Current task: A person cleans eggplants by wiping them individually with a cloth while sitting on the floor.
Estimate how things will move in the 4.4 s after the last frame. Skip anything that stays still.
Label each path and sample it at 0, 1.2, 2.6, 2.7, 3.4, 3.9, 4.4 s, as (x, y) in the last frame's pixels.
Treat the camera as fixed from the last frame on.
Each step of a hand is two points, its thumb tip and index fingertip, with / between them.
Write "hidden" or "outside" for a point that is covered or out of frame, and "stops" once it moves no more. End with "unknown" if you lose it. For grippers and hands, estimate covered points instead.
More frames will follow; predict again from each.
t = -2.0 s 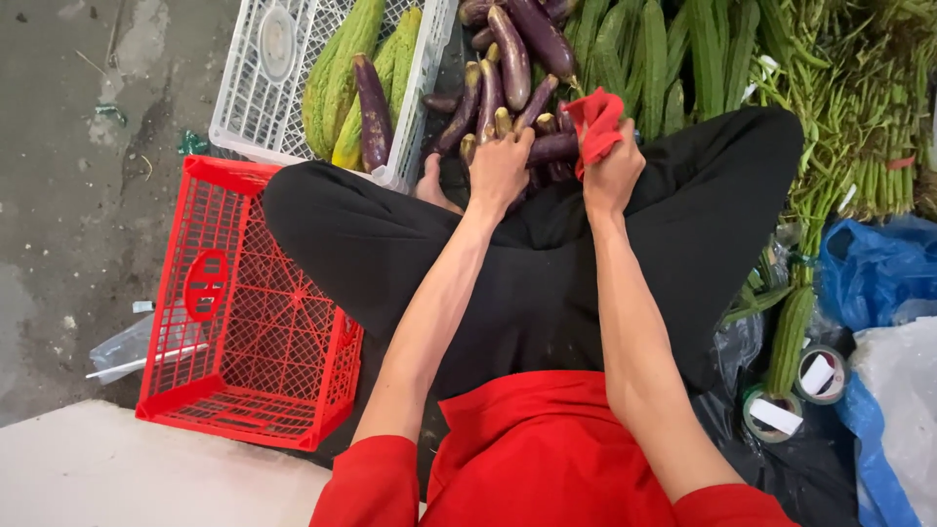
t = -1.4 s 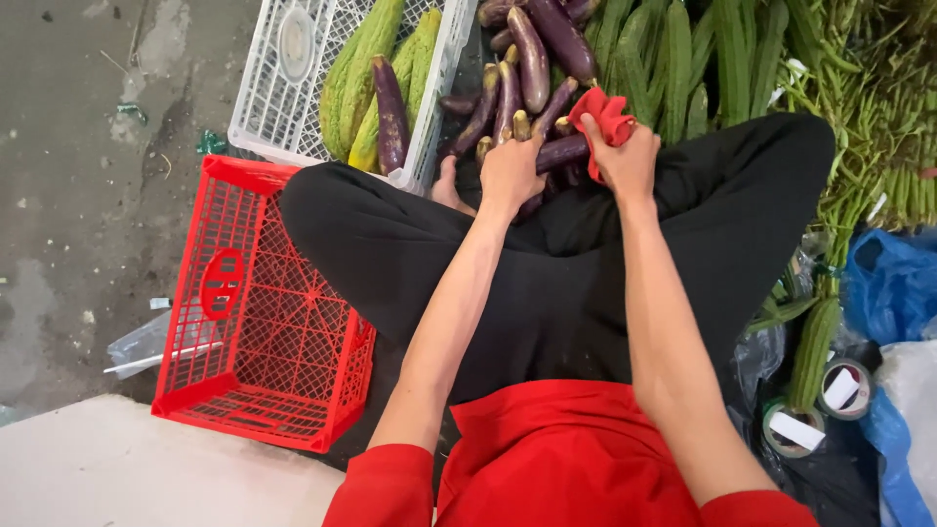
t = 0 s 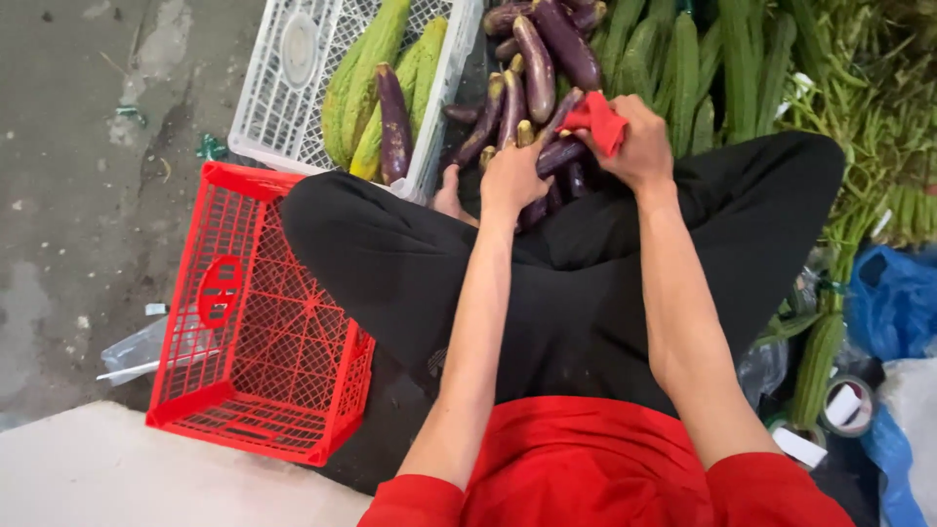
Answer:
red cloth: (596, 122) (642, 137) (624, 137) (625, 137) (592, 131) (626, 150) (645, 131)
long purple eggplant: (558, 155) (580, 162) (570, 159) (572, 161) (567, 161) (583, 159) (591, 173)
left hand: (542, 179)/(550, 129) (567, 188)/(558, 159) (554, 187)/(548, 149) (556, 188)/(546, 154) (564, 183)/(554, 153) (562, 176)/(583, 142) (585, 155)/(599, 156)
right hand: (575, 128)/(603, 117) (609, 120)/(620, 136) (587, 148)/(611, 142) (587, 147)/(613, 140) (579, 150)/(613, 86) (641, 121)/(649, 98) (629, 110)/(663, 100)

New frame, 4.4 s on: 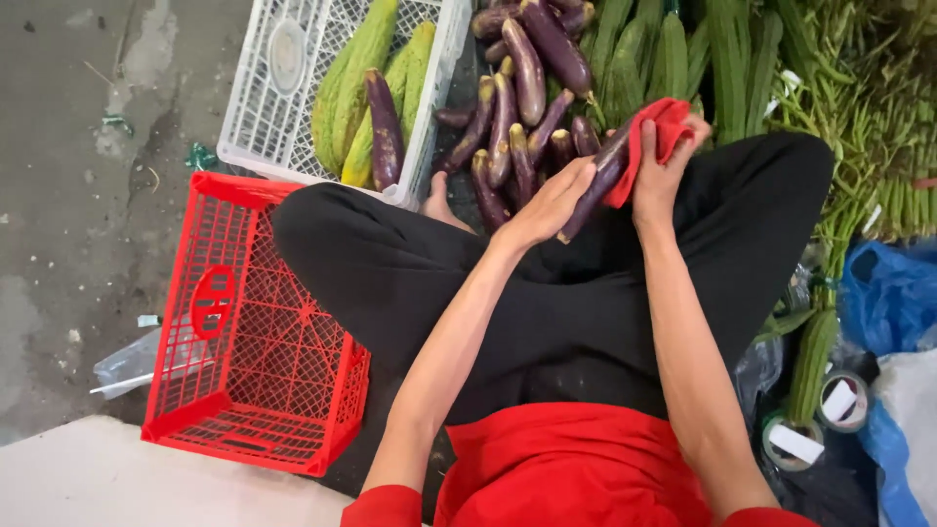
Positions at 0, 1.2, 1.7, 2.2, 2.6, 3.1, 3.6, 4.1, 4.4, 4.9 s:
red cloth: (653, 139) (663, 165) (665, 183) (659, 174) (658, 149) (569, 182) (559, 187) (539, 194) (563, 185) (615, 160)
long purple eggplant: (599, 181) (603, 196) (603, 202) (600, 200) (590, 190) (562, 194) (554, 154) (538, 149) (565, 147) (634, 218)
left hand: (593, 164)/(607, 164) (586, 151)/(619, 180) (609, 169)/(606, 192) (604, 177)/(607, 177) (605, 146)/(607, 158) (537, 128)/(564, 140) (544, 139)/(548, 112) (475, 142)/(516, 107) (532, 142)/(542, 128) (650, 218)/(651, 180)
right hand: (637, 119)/(672, 109) (664, 130)/(641, 141) (683, 142)/(650, 143) (667, 141)/(626, 114) (662, 126)/(637, 121) (569, 180)/(565, 185) (550, 166)/(564, 162) (522, 212)/(527, 168) (554, 169)/(553, 127) (637, 132)/(655, 109)

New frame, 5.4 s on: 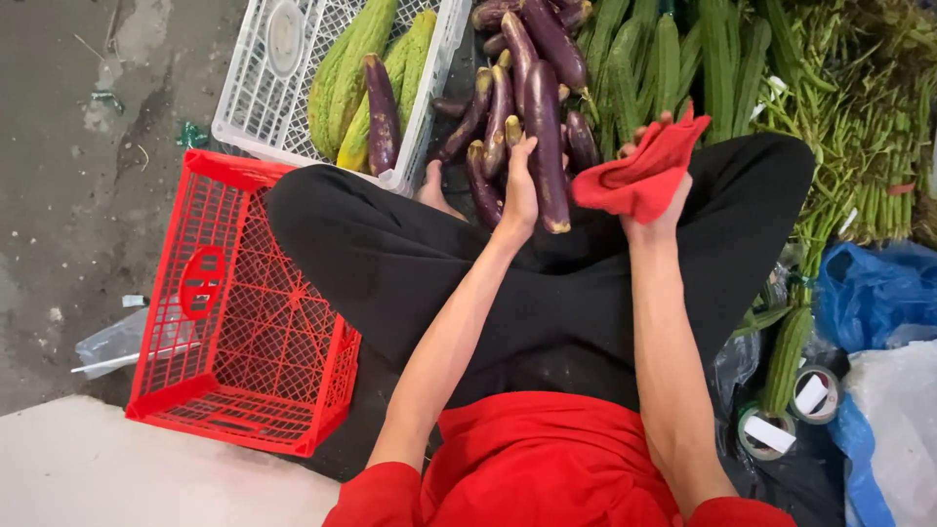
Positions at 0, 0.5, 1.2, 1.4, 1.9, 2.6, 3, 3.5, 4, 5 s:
red cloth: (641, 173) (528, 172) (604, 139) (515, 179) (654, 146) (558, 159) (635, 144) (524, 183) (619, 150) (607, 153)
long purple eggplant: (546, 148) (527, 129) (566, 212) (516, 140) (595, 225) (552, 148) (582, 217) (522, 133) (571, 213) (560, 204)
left hand: (530, 142)/(545, 131) (516, 145)/(530, 119) (571, 166)/(575, 122) (501, 140)/(511, 117) (618, 198)/(634, 158) (520, 156)/(545, 149) (589, 185)/(602, 148) (509, 145)/(515, 115) (586, 170)/(596, 136) (580, 162)/(587, 137)
right hand: (625, 128)/(636, 100) (522, 194)/(523, 133) (597, 147)/(611, 110) (512, 214)/(504, 155) (667, 137)/(666, 102) (549, 181)/(555, 121) (628, 146)/(654, 100) (521, 200)/(521, 144) (612, 143)/(643, 108) (596, 156)/(622, 115)

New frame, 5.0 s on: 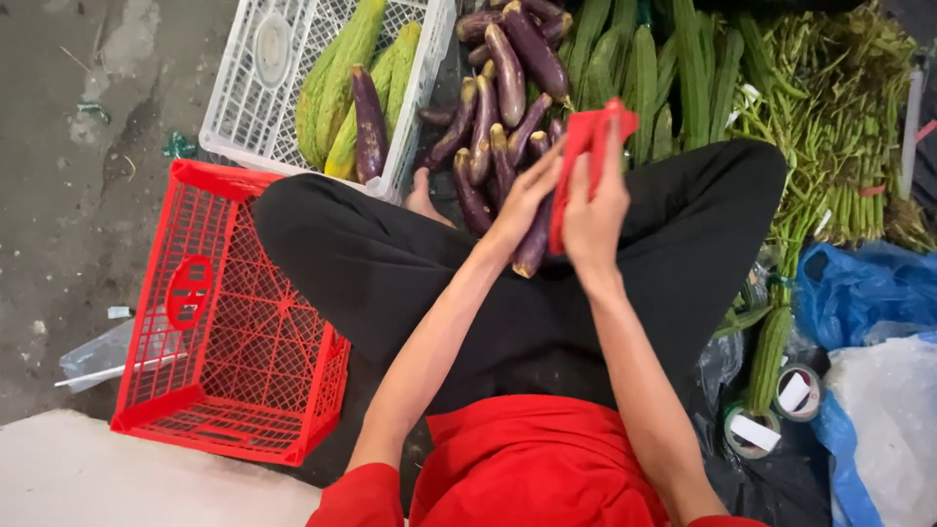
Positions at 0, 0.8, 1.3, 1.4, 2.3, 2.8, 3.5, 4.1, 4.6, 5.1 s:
red cloth: (589, 158) (626, 164) (507, 201) (513, 198) (504, 182) (640, 153) (565, 155) (489, 197) (593, 159) (548, 175)
long purple eggplant: (546, 209) (570, 226) (496, 156) (505, 152) (495, 144) (582, 236) (544, 211) (476, 148) (567, 212) (534, 201)
left hand: (563, 168)/(570, 144) (588, 194)/(603, 180) (480, 131)/(505, 146) (495, 134)/(513, 136) (479, 138)/(498, 134) (595, 184)/(613, 157) (540, 164)/(554, 150) (470, 131)/(485, 111) (567, 172)/(578, 136) (520, 154)/(529, 120)
right hand: (578, 162)/(602, 121) (624, 160)/(661, 121) (492, 210)/(512, 153) (504, 199)/(523, 149) (504, 200)/(507, 143) (628, 147)/(690, 116) (561, 170)/(585, 118) (482, 216)/(499, 153) (594, 152)/(595, 135) (524, 181)/(550, 143)

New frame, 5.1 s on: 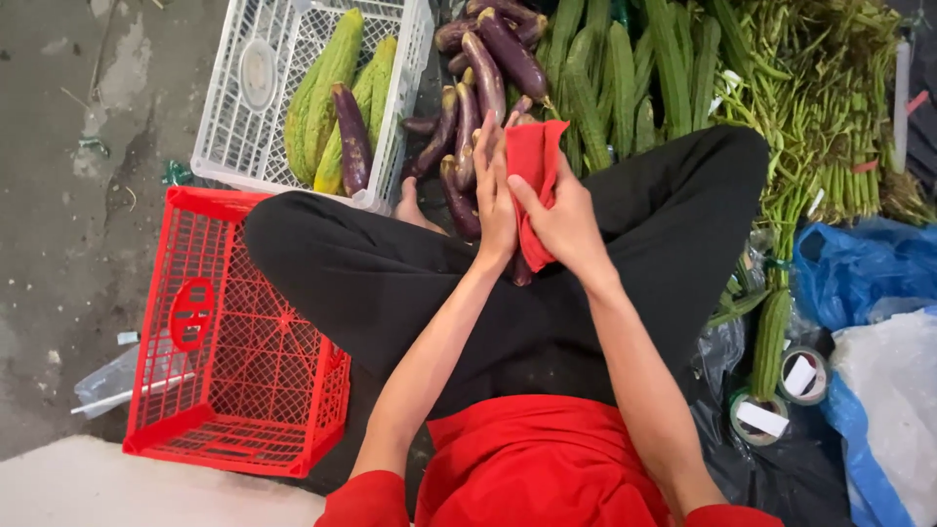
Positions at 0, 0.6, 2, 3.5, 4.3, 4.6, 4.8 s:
red cloth: (534, 176) (602, 154) (587, 141) (557, 245) (573, 204) (591, 219) (602, 200)
long purple eggplant: (523, 202) (597, 146) (572, 168) (545, 225) (561, 204) (565, 204) (574, 215)
left hand: (506, 156)/(514, 121) (590, 226)/(576, 170) (558, 234)/(555, 226) (579, 218)/(554, 221) (572, 207)/(557, 208) (562, 214)/(563, 204) (575, 237)/(571, 208)
right hand: (511, 182)/(536, 143) (549, 168)/(592, 138) (555, 175)/(618, 104) (696, 298)/(508, 209) (582, 184)/(569, 185) (583, 206)/(597, 187) (547, 206)/(573, 192)

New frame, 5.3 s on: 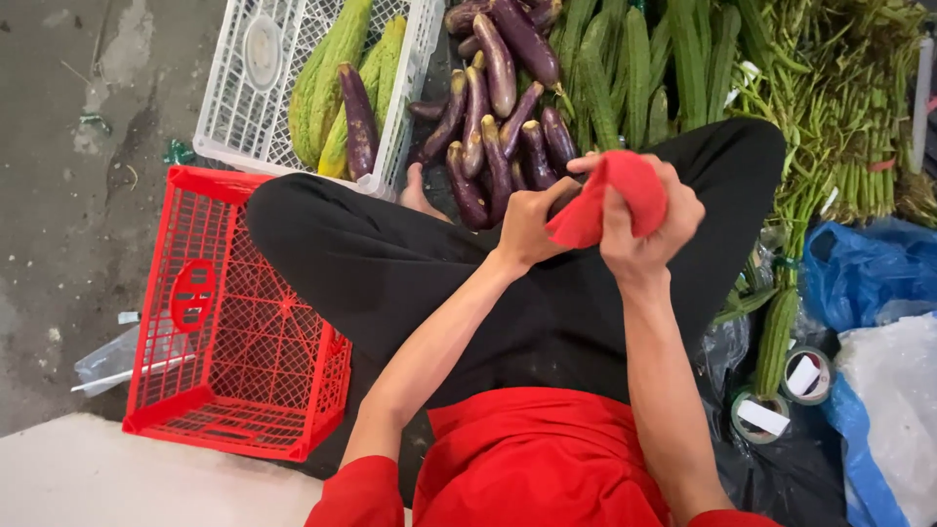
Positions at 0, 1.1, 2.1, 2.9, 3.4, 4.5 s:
red cloth: (611, 198) (622, 156) (625, 161) (601, 183) (617, 163) (558, 185)
long purple eggplant: (586, 198) (571, 143) (507, 116) (493, 124) (484, 111) (447, 123)
left hand: (580, 218)/(580, 203) (589, 211)/(561, 209) (563, 181)/(572, 148) (575, 191)/(553, 185) (544, 160)/(547, 140) (543, 167)/(523, 193)
right hand: (602, 171)/(604, 174) (621, 142)/(700, 130) (634, 166)/(687, 82) (632, 147)/(617, 130) (667, 127)/(653, 121) (582, 150)/(590, 128)

